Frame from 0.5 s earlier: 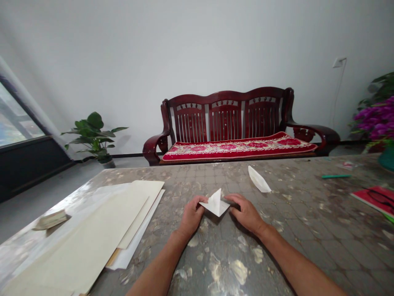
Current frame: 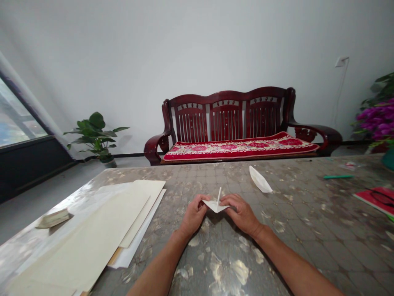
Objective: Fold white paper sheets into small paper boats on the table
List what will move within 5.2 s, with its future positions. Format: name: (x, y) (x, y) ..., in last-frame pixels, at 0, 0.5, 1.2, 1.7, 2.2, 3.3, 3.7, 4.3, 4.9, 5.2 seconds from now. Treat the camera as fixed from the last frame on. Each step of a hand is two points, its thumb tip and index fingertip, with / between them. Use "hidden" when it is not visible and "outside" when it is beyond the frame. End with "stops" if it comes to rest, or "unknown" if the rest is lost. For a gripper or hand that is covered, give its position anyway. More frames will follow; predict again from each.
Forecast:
white folded paper boat: (217, 205) (214, 203) (213, 198) (213, 200) (213, 200) (216, 209) (219, 216) (216, 215) stops
left hand: (209, 205)/(209, 201) (220, 218)/(215, 193) (216, 207)/(213, 195) (211, 199)/(212, 195) (215, 206)/(213, 192) (207, 211)/(212, 197) (217, 218)/(219, 211) (215, 218)/(216, 219) (211, 216)/(210, 221) (210, 212)/(208, 217)
right hand: (224, 207)/(219, 207) (220, 208)/(216, 209) (218, 205)/(218, 208) (219, 206)/(215, 197) (218, 207)/(213, 196) (224, 205)/(219, 203) (223, 214)/(220, 214) (222, 216)/(219, 218) (221, 214)/(222, 220) (222, 208)/(223, 213)

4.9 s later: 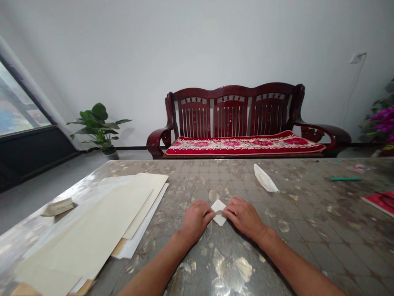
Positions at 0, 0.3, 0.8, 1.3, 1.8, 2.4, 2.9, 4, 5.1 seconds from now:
white folded paper boat: (219, 212) (219, 212) (219, 213) (220, 213) (219, 212) (222, 216) (222, 194) (222, 204) (223, 203)
left hand: (214, 212)/(213, 218) (213, 208)/(211, 213) (213, 207)/(210, 210) (212, 208)/(211, 204) (211, 209)/(212, 205) (219, 212)/(216, 207) (217, 196)/(212, 198) (221, 210)/(221, 211) (217, 202)/(212, 206)
right hand: (224, 211)/(225, 217) (225, 205)/(226, 210) (225, 205)/(225, 208) (227, 205)/(227, 206) (225, 204)/(226, 204) (226, 204)/(227, 207) (227, 201)/(228, 194) (229, 210)/(226, 211) (231, 200)/(231, 205)

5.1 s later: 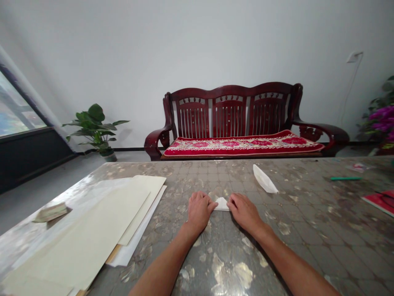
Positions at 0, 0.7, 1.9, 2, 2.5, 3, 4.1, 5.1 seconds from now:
left hand: (216, 204)/(211, 209) (214, 205)/(212, 204) (225, 224)/(225, 204) (224, 225)/(225, 206) (216, 226)/(225, 217) (214, 210)/(215, 201) (201, 199)/(204, 198) (202, 201)/(206, 202)
right hand: (230, 202)/(230, 207) (230, 203)/(230, 206) (225, 216)/(222, 202) (226, 215)/(222, 201) (233, 202)/(228, 199) (232, 207)/(227, 202) (235, 199)/(233, 199) (227, 213)/(220, 207)

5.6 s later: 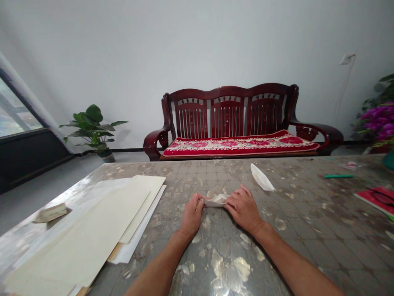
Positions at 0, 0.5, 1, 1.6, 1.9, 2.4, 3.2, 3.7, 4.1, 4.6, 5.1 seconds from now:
white folded paper boat: (216, 201) (218, 205) (220, 209) (219, 208) (220, 206) (220, 203) (219, 201) (218, 198) (216, 202) (218, 203) (218, 205)
left hand: (203, 200)/(206, 202) (204, 200)/(207, 204) (220, 212)/(218, 200) (217, 208)/(215, 213) (214, 207)/(212, 212) (216, 209)/(213, 197) (214, 210)/(216, 205) (212, 203)/(212, 205) (211, 205)/(211, 209) (209, 201)/(210, 207) (212, 209)/(212, 215)
right hand: (225, 205)/(226, 207) (225, 208)/(224, 203) (225, 206)/(228, 210) (221, 207)/(226, 210) (229, 204)/(231, 209) (228, 207)/(223, 193) (232, 202)/(226, 197) (232, 202)/(228, 203) (229, 207)/(222, 205) (222, 211)/(223, 209) (227, 209)/(226, 212)

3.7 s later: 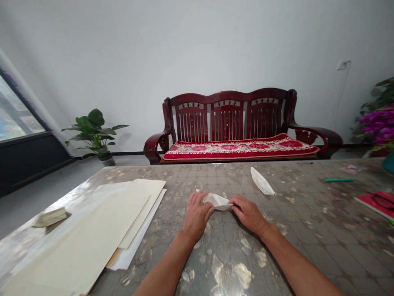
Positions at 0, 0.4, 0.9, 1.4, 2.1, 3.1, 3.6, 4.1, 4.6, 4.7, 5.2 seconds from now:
white folded paper boat: (218, 202) (216, 206) (218, 207) (219, 209) (219, 209) (216, 205) (256, 168) (277, 180) stops
left hand: (212, 207)/(212, 209) (211, 209)/(211, 213) (209, 205)/(210, 211) (213, 213)/(212, 219) (215, 216)/(214, 222) (214, 215)/(216, 210) (200, 205)/(206, 200) (202, 207)/(208, 205) stops
right hand: (232, 206)/(228, 207) (229, 211)/(223, 209) (222, 215)/(223, 213) (227, 213)/(226, 216) (235, 217)/(229, 221) (229, 214)/(227, 215) (266, 180)/(263, 179) (287, 188)/(285, 188) (285, 189)/(282, 184) (285, 189)/(282, 183) (287, 189)/(281, 180)

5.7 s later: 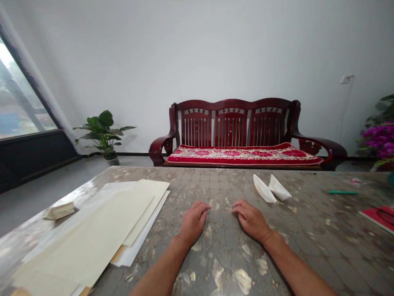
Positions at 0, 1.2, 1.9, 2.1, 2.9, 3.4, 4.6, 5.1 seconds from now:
white folded paper boat: (279, 189) (279, 176) (216, 223) stops
left hand: (205, 212)/(212, 211) (204, 210)/(210, 208) (200, 214)/(204, 210) (205, 224)/(205, 221) (210, 226)/(207, 226) (210, 224)/(207, 223) (204, 225)/(212, 220) (209, 236)/(219, 227)
right hand: (242, 213)/(232, 214) (284, 189)/(283, 188) (232, 223)/(231, 222) (232, 225)/(230, 222) (229, 228)/(223, 217) (221, 221)/(224, 224) (220, 222)/(222, 225) (220, 222)/(219, 225)

